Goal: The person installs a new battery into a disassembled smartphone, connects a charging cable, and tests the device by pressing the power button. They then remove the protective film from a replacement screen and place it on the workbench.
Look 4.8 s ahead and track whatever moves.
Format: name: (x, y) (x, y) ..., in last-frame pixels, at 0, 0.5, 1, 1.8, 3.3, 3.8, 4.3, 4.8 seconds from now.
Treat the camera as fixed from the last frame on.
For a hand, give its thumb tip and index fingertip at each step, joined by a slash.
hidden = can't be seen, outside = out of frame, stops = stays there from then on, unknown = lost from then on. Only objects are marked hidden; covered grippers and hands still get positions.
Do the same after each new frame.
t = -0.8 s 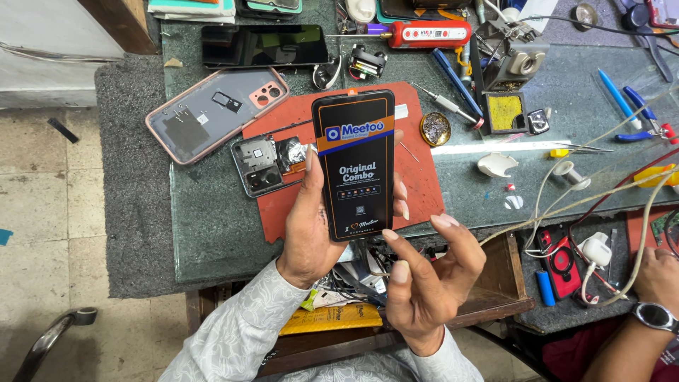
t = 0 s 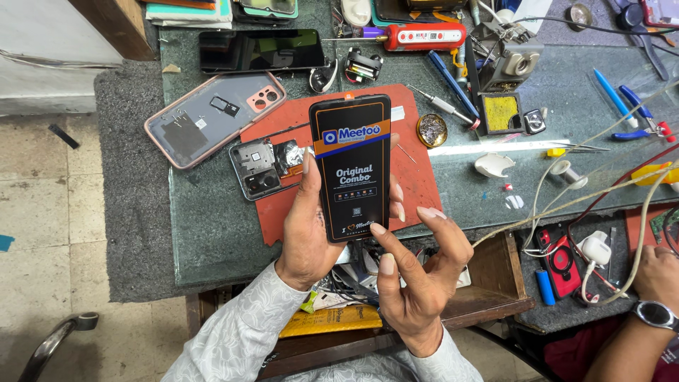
smartphone with film-covered screen and exposed battery: (352, 170) (355, 168) (352, 170) (350, 168) (372, 174) (350, 202) (335, 204) (337, 207)
phone midframe with camera cover: (280, 163) (280, 163) (280, 163) (280, 163) (280, 163) (280, 163) (280, 163) (281, 142)
beige charging cable with black plug: (530, 221) (530, 221) (530, 221) (530, 221) (530, 221) (522, 236) (513, 226) (532, 225)
left hand: (300, 155)/(388, 142) (299, 153)/(392, 142) (298, 155)/(390, 142) (297, 154)/(386, 140) (321, 166)/(397, 165) (229, 183)/(214, 138) (253, 217)/(239, 144) (254, 209)/(239, 130)
right hand: (383, 255)/(378, 230) (390, 262)/(385, 230) (385, 262)/(380, 239) (374, 262)/(368, 236) (379, 214)/(376, 194) (407, 206)/(389, 190) (375, 215)/(354, 194) (362, 231)/(361, 199)

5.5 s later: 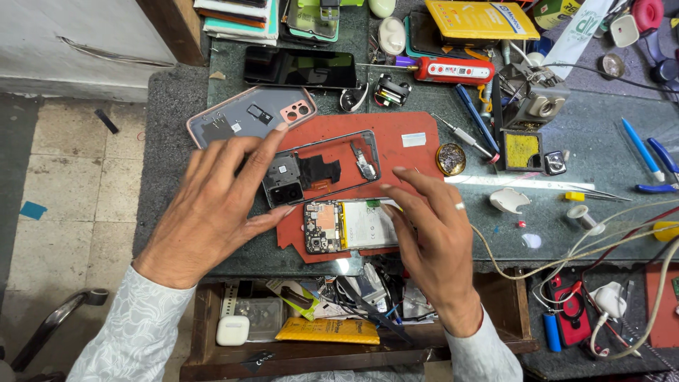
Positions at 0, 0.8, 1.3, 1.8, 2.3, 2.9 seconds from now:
phone midframe with camera cover: (320, 170) (338, 187) (338, 202) (338, 202) (343, 164) (334, 165)
small black speaker module: (364, 163) hidden hidden (409, 155) (418, 211) (414, 226)
left hand: (288, 221)/(280, 126) (266, 202)/(311, 171) (277, 217)/(318, 196) (274, 210)/(318, 190) (303, 176)/(322, 133) (393, 269)/(415, 244)
right hand: (393, 210)/(389, 186) (379, 174)/(380, 153) (376, 187)/(380, 141) (416, 150)/(435, 120) (430, 216)/(423, 203) (421, 215)/(416, 201)

